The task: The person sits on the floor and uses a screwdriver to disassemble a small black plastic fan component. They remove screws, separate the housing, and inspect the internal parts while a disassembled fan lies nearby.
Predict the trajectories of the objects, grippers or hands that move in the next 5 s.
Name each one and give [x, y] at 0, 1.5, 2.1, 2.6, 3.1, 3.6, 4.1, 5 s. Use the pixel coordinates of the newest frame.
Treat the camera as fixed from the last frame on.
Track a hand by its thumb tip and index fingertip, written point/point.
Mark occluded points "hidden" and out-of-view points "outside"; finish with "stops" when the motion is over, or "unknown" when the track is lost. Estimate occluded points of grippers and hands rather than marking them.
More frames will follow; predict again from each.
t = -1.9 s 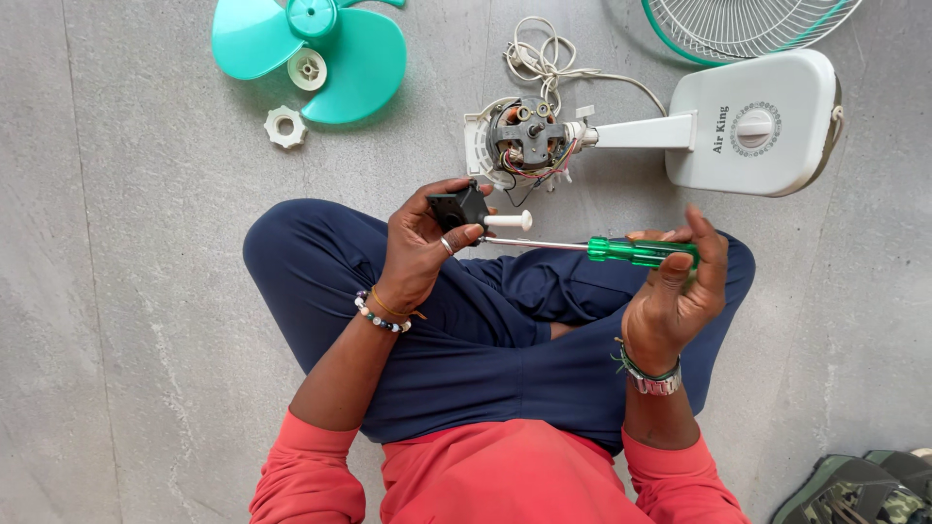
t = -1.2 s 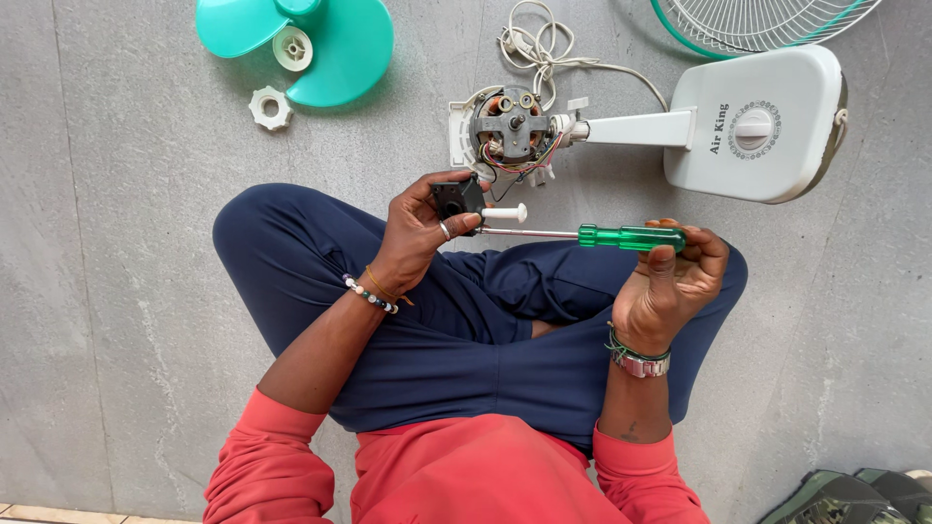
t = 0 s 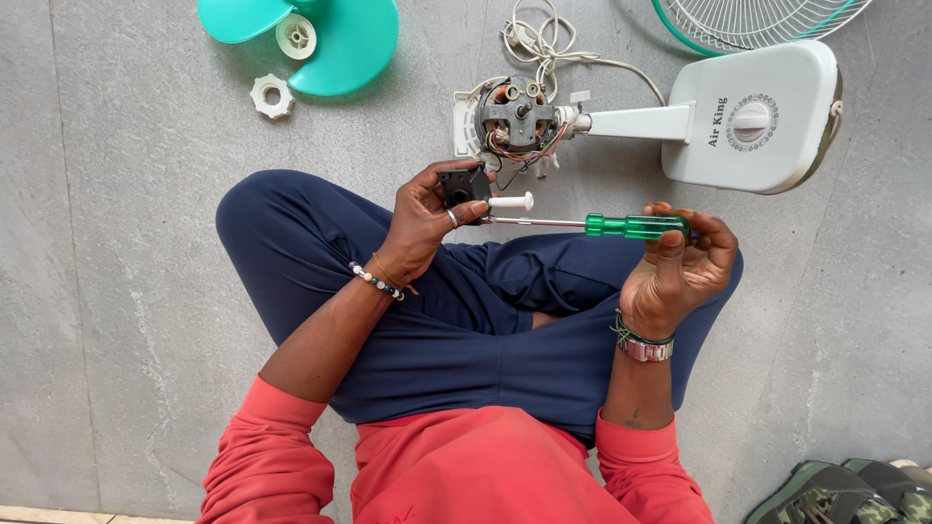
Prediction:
green-handled screwdriver: [599, 226] [630, 271] [539, 287] [558, 278] [519, 222] [496, 192] [504, 257] [621, 304]
black plastic gearbox with white knob: [466, 189] [478, 203] [473, 223] [474, 220] [384, 208] [391, 212] [427, 226] [485, 264]
left hand: [483, 208]/[478, 164] [471, 212]/[475, 168] [476, 250]/[466, 197] [474, 243]/[469, 193] [370, 237]/[368, 177] [375, 241]/[380, 180] [411, 248]/[420, 192] [478, 289]/[488, 236]
right hand: [668, 232]/[695, 219] [681, 253]/[667, 229] [494, 258]/[505, 237] [515, 251]/[526, 242] [489, 213]/[493, 208] [477, 200]/[499, 200] [479, 265]/[485, 221] [666, 365]/[757, 337]

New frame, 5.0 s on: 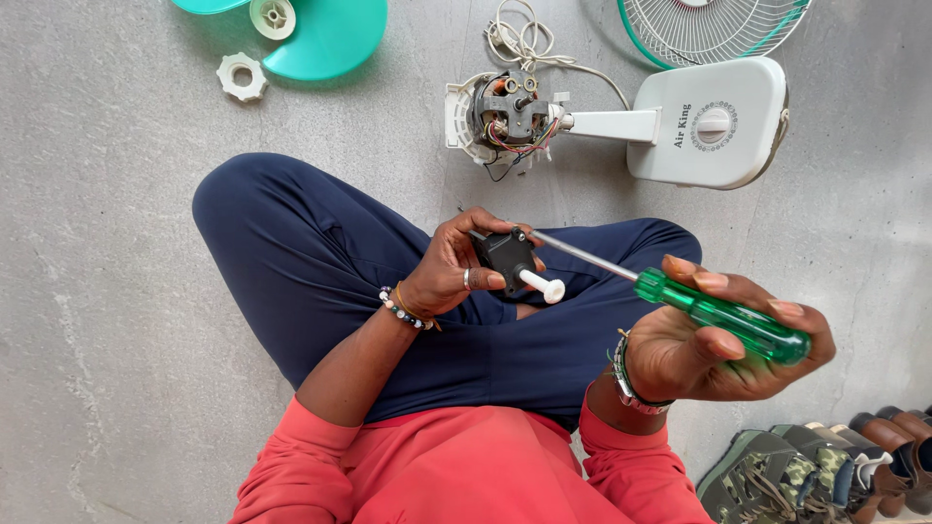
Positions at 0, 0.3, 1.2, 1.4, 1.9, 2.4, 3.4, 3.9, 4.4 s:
green-handled screwdriver: [670, 291] [604, 302] [555, 293] [553, 294] [566, 294] [553, 298] [559, 304] [710, 327] [674, 299]
black plastic gearbox with white knob: [508, 259] [498, 244] [496, 250] [497, 250] [494, 244] [492, 243] [495, 247] [515, 267] [520, 270]
left hand: [502, 283]/[511, 231] [484, 267]/[497, 214] [494, 278]/[497, 223] [493, 275]/[496, 222] [491, 270]/[484, 219] [490, 273]/[482, 220] [488, 271]/[489, 216] [506, 289]/[528, 232] [511, 294]/[531, 241]
right hand: [730, 341]/[787, 314] [548, 276]/[579, 263] [512, 264]/[524, 252] [511, 264]/[525, 252] [511, 273]/[537, 243] [498, 281]/[526, 246] [505, 292]/[535, 243] [813, 408]/[855, 366] [781, 371]/[815, 322]

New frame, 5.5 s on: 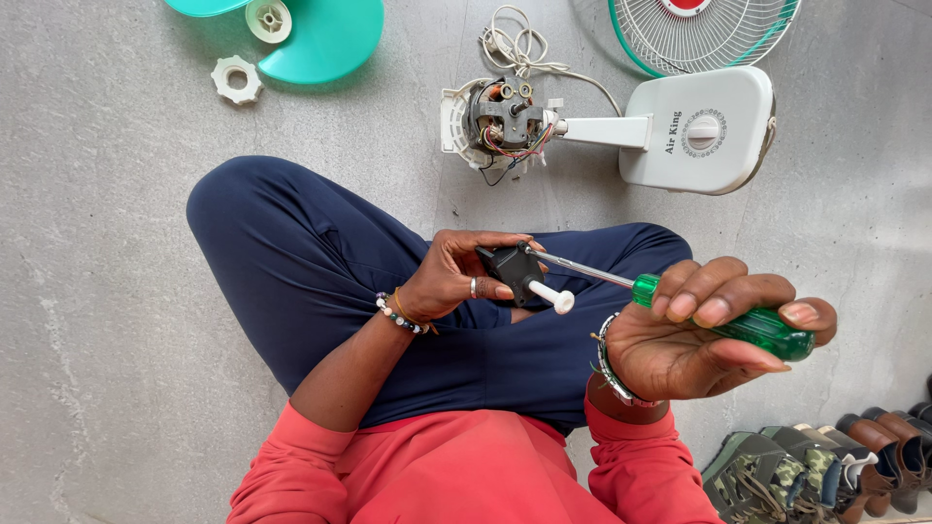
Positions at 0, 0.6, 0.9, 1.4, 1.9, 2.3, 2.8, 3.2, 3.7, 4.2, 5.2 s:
green-handled screwdriver: [663, 294] [657, 289] [647, 280] [640, 255] [629, 268] [647, 246] [657, 237] [652, 213] [654, 218] [654, 237] [663, 233]
black plastic gearbox with white knob: [514, 271] [513, 268] [509, 261] [495, 252] [491, 249] [497, 242] [487, 198] [488, 190] [487, 195] [486, 204] [486, 210]
left hand: [507, 295]/[524, 240] [509, 292]/[526, 237] [508, 286]/[522, 230] [495, 280]/[502, 224] [491, 274]/[499, 216] [496, 266]/[506, 209] [480, 220]/[502, 163] [486, 210]/[502, 154] [484, 215]/[501, 162] [481, 222]/[498, 167] [482, 230]/[500, 176]
right hand: [762, 360]/[787, 313] [752, 353]/[784, 306] [714, 337]/[753, 293] [706, 284]/[777, 262] [685, 299]/[746, 275] [663, 276]/[753, 230] [721, 276]/[757, 253] [712, 250]/[748, 218] [692, 233]/[732, 215] [707, 265]/[756, 243] [712, 295]/[744, 246]

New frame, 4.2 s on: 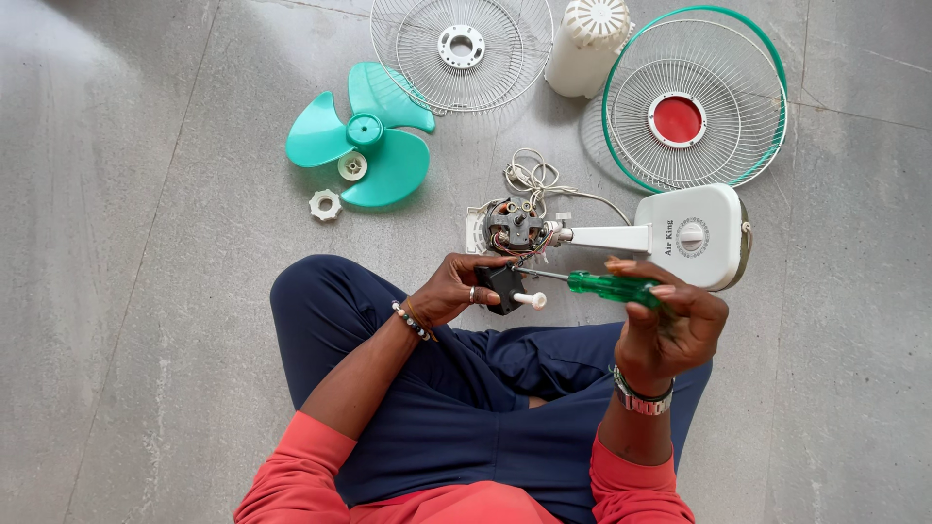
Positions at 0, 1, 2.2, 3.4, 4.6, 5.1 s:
right hand: [630, 302]/[670, 287] [637, 326]/[658, 288] [654, 307]/[662, 273] [656, 307]/[677, 277] [655, 296]/[693, 273] [654, 289]/[701, 263]

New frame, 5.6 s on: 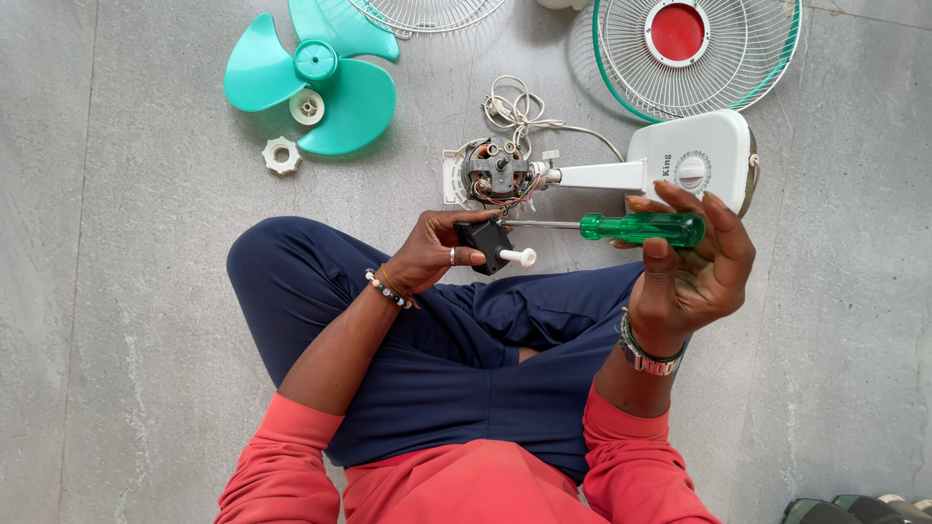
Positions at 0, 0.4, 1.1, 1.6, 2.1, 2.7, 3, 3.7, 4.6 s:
green-handled screwdriver: [603, 227] [605, 228] [601, 222] [605, 223] [608, 222] [625, 226] [639, 227] [551, 229] [538, 239]
black plastic gearbox with white knob: [486, 245] [485, 245] [485, 246] [485, 245] [485, 245] [484, 245] [466, 230] [425, 217] [437, 225]
left hand: [481, 261]/[495, 213] [482, 262]/[497, 216] [482, 261]/[496, 216] [482, 262]/[497, 217] [481, 260]/[494, 214] [477, 261]/[493, 213] [458, 248]/[472, 197] [413, 247]/[426, 181] [428, 250]/[437, 188]
right hand: [653, 243]/[707, 206] [650, 241]/[718, 208] [639, 241]/[697, 207] [644, 234]/[694, 203] [624, 224]/[693, 193] [657, 227]/[730, 206] [680, 223]/[755, 201] [562, 213]/[586, 197] [546, 224]/[570, 218]

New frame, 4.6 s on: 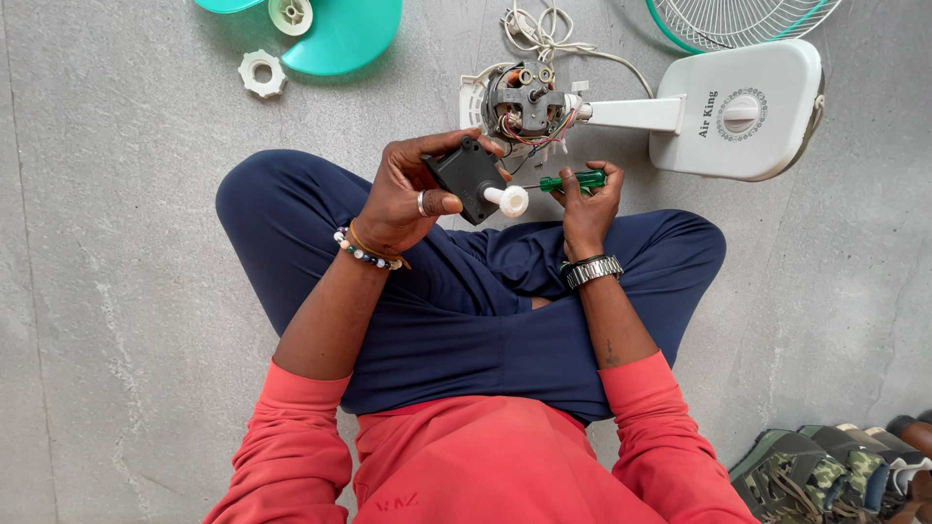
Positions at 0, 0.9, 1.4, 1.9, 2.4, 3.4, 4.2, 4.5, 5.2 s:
black plastic gearbox with white knob: [467, 179] [488, 192] [499, 185] [520, 204] [522, 211] [524, 210] [534, 193] [563, 185] [561, 186]
left hand: [457, 209]/[469, 132] [474, 219]/[496, 146] [490, 209]/[503, 137] [516, 237]/[537, 169] [520, 249]/[538, 176] [527, 246]/[542, 179] [536, 238]/[541, 158] stops
right hand: [563, 168]/[589, 160] [545, 203]/[554, 190] [555, 214]/[567, 197] [516, 243]/[554, 189] [538, 228]/[563, 194] [546, 220]/[559, 206] [542, 208]/[561, 172] [593, 179]/[583, 160] [588, 183]/[582, 164]

